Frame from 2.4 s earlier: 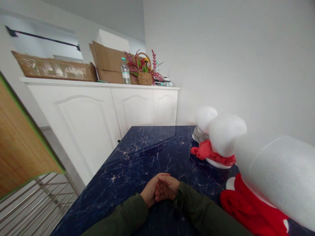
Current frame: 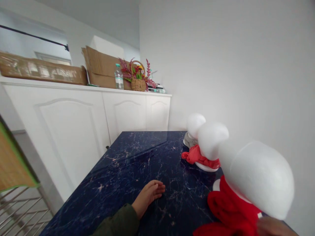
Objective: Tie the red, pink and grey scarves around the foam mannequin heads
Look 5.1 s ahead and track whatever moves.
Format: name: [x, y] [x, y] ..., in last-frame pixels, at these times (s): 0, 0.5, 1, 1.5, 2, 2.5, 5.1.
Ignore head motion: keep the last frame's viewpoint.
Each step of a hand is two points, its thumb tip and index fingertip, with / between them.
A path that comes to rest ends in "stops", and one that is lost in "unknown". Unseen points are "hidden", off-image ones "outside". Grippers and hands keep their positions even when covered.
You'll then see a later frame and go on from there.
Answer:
white foam mannequin head: [256, 178] [253, 175] [215, 165] [166, 151] [168, 153] stops
red scarf: [231, 210] [242, 217] [201, 213] [159, 190] [160, 193] [161, 196] [139, 188]
left hand: [159, 185]/[162, 185] [230, 207]/[215, 185] [202, 199]/[192, 172] [154, 176]/[154, 162] unknown

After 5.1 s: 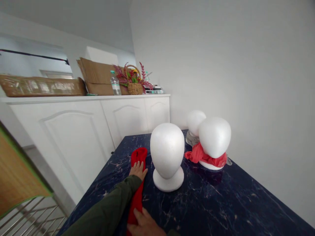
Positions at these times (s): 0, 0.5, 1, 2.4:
white foam mannequin head: [167, 155] [167, 155] [167, 155] [116, 140]
red scarf: [137, 195] [148, 177] stops

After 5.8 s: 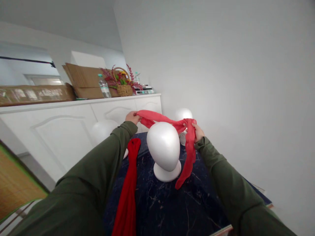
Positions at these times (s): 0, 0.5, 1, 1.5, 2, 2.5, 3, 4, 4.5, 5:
white foam mannequin head: [164, 149] [164, 149] [164, 149] [164, 150] [158, 146] [87, 165] stops
white foam mannequin head: [183, 117] [183, 117] [183, 117] [183, 117] [183, 117] [183, 117] [183, 117] [183, 117] [174, 132] [170, 150]
pink scarf: [170, 121] [133, 166] [139, 171] [138, 176] stops
grey scarf: [183, 138] [183, 138] [183, 138] [183, 138] [183, 138] [183, 138] [183, 138] [187, 142] [174, 152] [174, 192]
left hand: [141, 116]/[141, 115] [120, 121]/[122, 119] [138, 156]/[141, 151] [151, 169]/[150, 158] [161, 163]/[158, 154] [98, 182]/[92, 175] unknown

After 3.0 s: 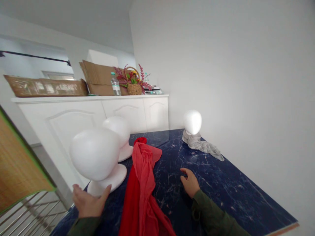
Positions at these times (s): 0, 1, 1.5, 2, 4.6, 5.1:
white foam mannequin head: [192, 125] [192, 125] [185, 133] [182, 150] [183, 153] [183, 153]
grey scarf: [201, 144] [194, 143] [181, 153] [186, 198] [196, 138] [164, 109]
right hand: [183, 176]/[180, 170] [189, 144]/[192, 143] [191, 152]/[193, 150] [201, 178]/[194, 176] unknown

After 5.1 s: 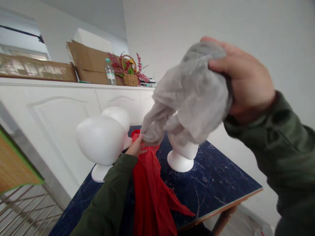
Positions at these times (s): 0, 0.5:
grey scarf: [185, 98] [157, 175]
right hand: [223, 70]/[198, 46] [175, 220]/[165, 181]

